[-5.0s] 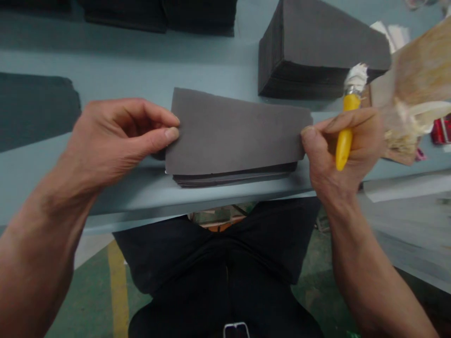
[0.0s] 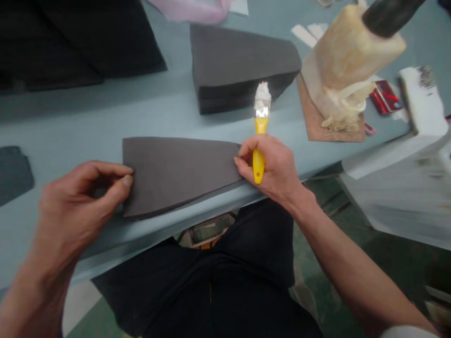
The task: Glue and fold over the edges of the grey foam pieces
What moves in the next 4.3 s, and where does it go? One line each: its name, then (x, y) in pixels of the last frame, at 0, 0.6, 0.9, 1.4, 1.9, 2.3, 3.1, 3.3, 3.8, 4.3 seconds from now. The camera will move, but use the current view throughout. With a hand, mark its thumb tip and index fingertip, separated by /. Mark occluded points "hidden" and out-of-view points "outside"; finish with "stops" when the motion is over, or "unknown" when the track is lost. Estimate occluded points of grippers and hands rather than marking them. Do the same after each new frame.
yellow-handled glue brush: (261, 130) (248, 128) (206, 140) (206, 151) (210, 152) (208, 152) (94, 213) outside (29, 211) (75, 228)
grey foam piece: (180, 173) (168, 176) (184, 166) (187, 171) (190, 170) (187, 173) (164, 183) stops
dark fabric piece: (11, 174) (11, 174) (11, 174) (11, 174) (11, 174) (11, 174) outside outside outside (11, 246)
right hand: (239, 158)/(241, 159) (216, 162)/(213, 165) (191, 165)/(182, 162) (193, 171)/(186, 168) (193, 173)/(189, 168) (191, 176)/(189, 170) (75, 250)/(64, 268) outside (20, 242)/(8, 264) (61, 260)/(49, 279)

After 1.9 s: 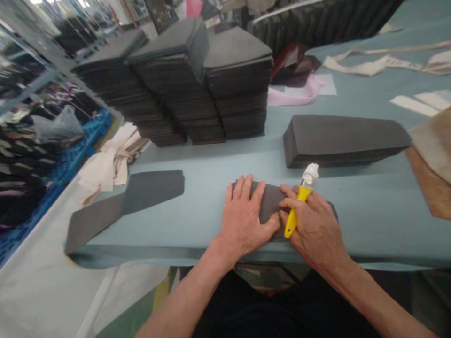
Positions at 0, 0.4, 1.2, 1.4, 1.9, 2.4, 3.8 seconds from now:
yellow-handled glue brush: (302, 197) (301, 197) (261, 223) (210, 211) (218, 209) (225, 225) (372, 199)
dark fabric piece: (151, 189) (151, 189) (166, 188) (175, 205) (197, 215) (196, 214) (278, 205)
left hand: (275, 215)/(264, 184) (200, 194)/(192, 177) (149, 205)/(152, 202) (163, 220)/(165, 215) (176, 217)/(168, 210) (173, 215)/(171, 211) (241, 207)/(239, 201)
right hand: (282, 210)/(279, 206) (280, 212)/(279, 206) (233, 238)/(234, 247) (187, 233)/(192, 231) (202, 222)/(201, 232) (214, 240)/(208, 249) (327, 204)/(344, 209)

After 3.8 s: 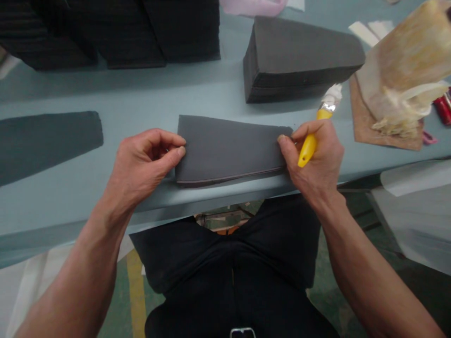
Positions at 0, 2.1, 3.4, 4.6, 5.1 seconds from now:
yellow-handled glue brush: (321, 122) (393, 116) outside outside outside
left hand: (186, 152)/(185, 147) (161, 108)/(163, 105) (287, 27)/(294, 51) (282, 28)/(282, 50) (297, 20)/(285, 51)
right hand: (279, 138)/(294, 140) (342, 131)/(350, 128) outside/(323, 13) outside outside

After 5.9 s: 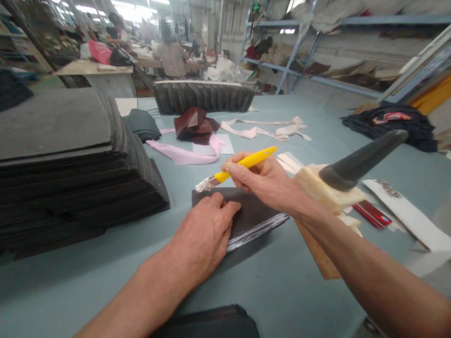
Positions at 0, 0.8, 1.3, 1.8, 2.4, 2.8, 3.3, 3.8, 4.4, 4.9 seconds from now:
yellow-handled glue brush: (236, 168) (253, 169) (296, 174) (321, 179) (283, 171) (319, 170) (329, 171) (324, 174) (257, 166) (295, 170)
left hand: (227, 218)/(239, 214) (228, 217)/(239, 212) (235, 215)/(239, 208) (239, 214)/(237, 208) (237, 215)/(238, 210) (239, 216)/(238, 209) (232, 217)/(241, 208) (231, 217)/(241, 205) (233, 215)/(241, 208) (236, 215)/(240, 208)
right hand: (218, 167)/(226, 176) (236, 172)/(242, 177) (284, 171)/(278, 180) (307, 178)/(301, 186) (271, 171)/(266, 182) (302, 169)/(299, 180) (308, 170)/(305, 182) (304, 173)/(300, 183) (240, 166)/(238, 175) (276, 169)/(280, 180)

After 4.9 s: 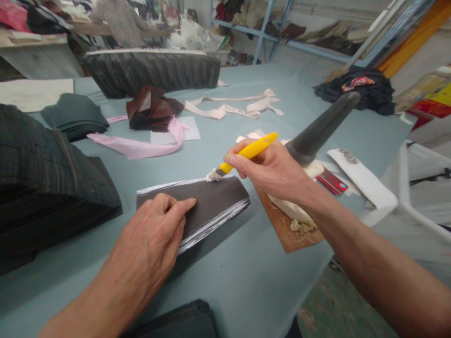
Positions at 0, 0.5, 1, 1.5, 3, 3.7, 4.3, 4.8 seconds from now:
yellow-handled glue brush: (242, 157) (279, 155) (382, 218) outside hidden hidden hidden hidden
left hand: (184, 216)/(197, 204) (195, 221)/(195, 204) (202, 233)/(192, 199) (183, 233)/(188, 209) unknown
right hand: (218, 159)/(229, 169) (258, 154)/(264, 165) (355, 209)/(336, 217) outside unknown

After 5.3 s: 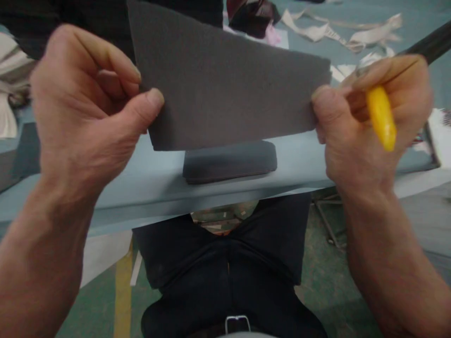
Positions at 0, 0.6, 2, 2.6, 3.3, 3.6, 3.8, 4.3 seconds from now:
yellow-handled glue brush: (377, 101) (302, 144) (306, 140) stops
grey foam piece: (229, 91) (231, 141) (233, 146) (231, 146) stops
left hand: (164, 92)/(137, 74) (188, 142)/(184, 137) (192, 154)/(194, 148) (192, 150)/(196, 147) (193, 152)/(198, 150) (194, 154)/(200, 149) (195, 157)/(200, 149) (197, 157)/(198, 147)
right hand: (303, 92)/(356, 99) (270, 140)/(292, 141) (275, 140)/(295, 138) (274, 140)/(291, 140) (275, 141)/(290, 139) (276, 138)/(292, 141) stops

